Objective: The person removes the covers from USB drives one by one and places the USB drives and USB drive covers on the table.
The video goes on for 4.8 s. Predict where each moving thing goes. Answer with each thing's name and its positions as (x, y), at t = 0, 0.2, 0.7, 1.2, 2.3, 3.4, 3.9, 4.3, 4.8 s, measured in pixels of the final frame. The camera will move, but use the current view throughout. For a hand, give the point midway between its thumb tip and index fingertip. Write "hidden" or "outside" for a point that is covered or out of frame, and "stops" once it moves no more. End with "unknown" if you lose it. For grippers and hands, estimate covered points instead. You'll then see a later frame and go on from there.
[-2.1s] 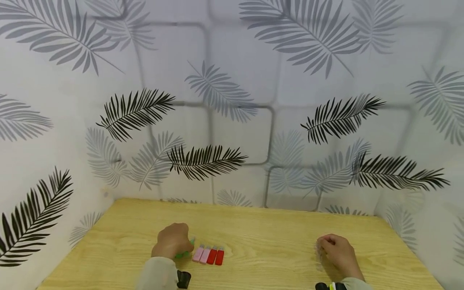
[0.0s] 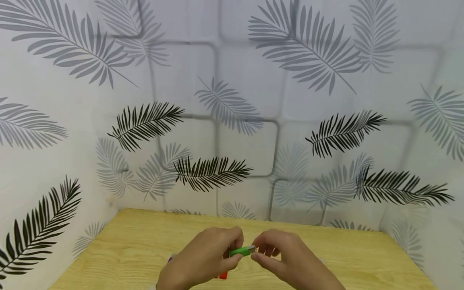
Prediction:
green USB drive: (241, 252) (241, 252) (242, 252) (245, 248) (245, 245) (247, 244) (246, 244) (246, 243) (248, 240)
left hand: (240, 247) (241, 246) (241, 246) (247, 243) (252, 244) (252, 242) (252, 243) (251, 242) (255, 233)
right hand: (251, 243) (250, 245) (248, 246) (251, 242) (254, 239) (255, 237) (255, 237) (255, 237) (257, 233)

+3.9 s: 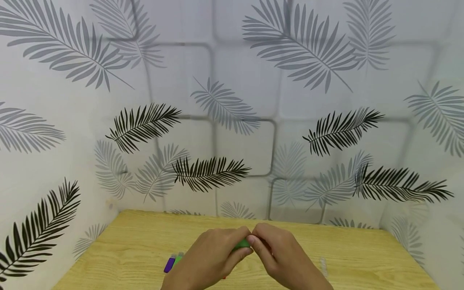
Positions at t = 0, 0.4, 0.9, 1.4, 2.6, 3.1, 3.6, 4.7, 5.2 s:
green USB drive: (242, 244) (242, 243) (245, 239) (243, 238) (241, 235) (242, 235) (242, 237) (243, 236) (235, 234)
clear USB cover: hidden hidden hidden hidden (250, 230) (250, 230) (252, 232) (254, 229) (263, 225)
left hand: (248, 242) (247, 241) (252, 233) (251, 230) (243, 230) (243, 230) (243, 232) (244, 231) (237, 230)
right hand: (251, 237) (251, 237) (253, 233) (252, 231) (249, 222) (250, 221) (251, 222) (253, 221) (261, 218)

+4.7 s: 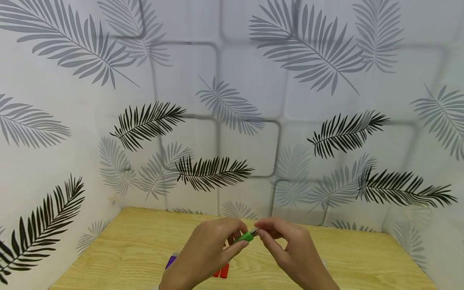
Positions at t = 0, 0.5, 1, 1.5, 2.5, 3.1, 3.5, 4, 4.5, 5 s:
green USB drive: (246, 238) (238, 236) (228, 230) (216, 227) (202, 231) (198, 243) (197, 249) (195, 258) (195, 260) (195, 263)
clear USB cover: (257, 231) (266, 227) (285, 220) (318, 224) (332, 245) (332, 249) (331, 255) (330, 262) stops
left hand: (247, 232) (240, 232) (229, 227) (219, 223) (207, 226) (204, 234) (203, 238) (201, 245) (200, 247) (200, 249)
right hand: (256, 223) (264, 220) (283, 214) (312, 216) (325, 236) (327, 239) (326, 245) (325, 251) stops

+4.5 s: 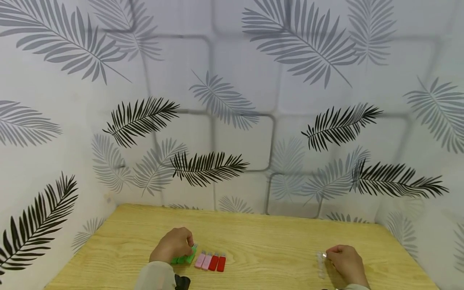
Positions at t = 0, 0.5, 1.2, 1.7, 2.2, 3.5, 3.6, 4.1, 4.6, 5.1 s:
green USB drive: (181, 260) (181, 260) (181, 260) (181, 260) (181, 260) (186, 255) (186, 254) (187, 247) (198, 238) (216, 234)
clear USB cover: (184, 248) (184, 248) (184, 248) (184, 248) (184, 248) (190, 247) (190, 245) (192, 240) (202, 232) (221, 231)
left hand: (196, 242) (197, 244) (198, 245) (193, 240) (186, 244) (190, 245) (190, 244) (191, 239) (198, 234) (216, 230)
right hand: (320, 244) (319, 244) (319, 244) (319, 244) (320, 241) (320, 240) (320, 240) (317, 236) (301, 224) (276, 215)

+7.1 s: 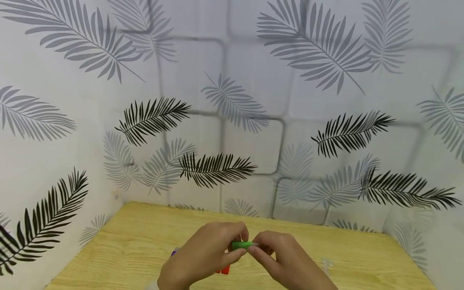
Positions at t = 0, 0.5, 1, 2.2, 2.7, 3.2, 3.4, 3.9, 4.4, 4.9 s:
left hand: (247, 241) (254, 243) stops
right hand: (248, 243) (253, 241) (256, 240) stops

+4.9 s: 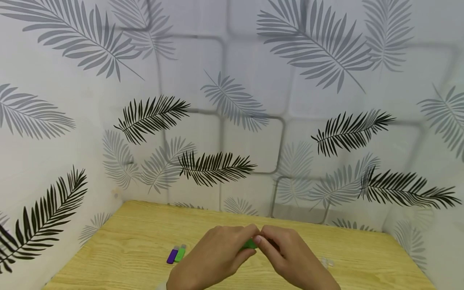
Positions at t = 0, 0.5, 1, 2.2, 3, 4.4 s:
green USB drive: (249, 243) (248, 244) (247, 245) (246, 245) (221, 228) (200, 229)
clear USB cover: hidden hidden hidden hidden (286, 226) (324, 246)
left hand: (254, 241) (253, 242) (255, 240) (252, 242) (228, 226) (207, 221)
right hand: (256, 238) (257, 239) (254, 236) (255, 239) (283, 220) (318, 237)

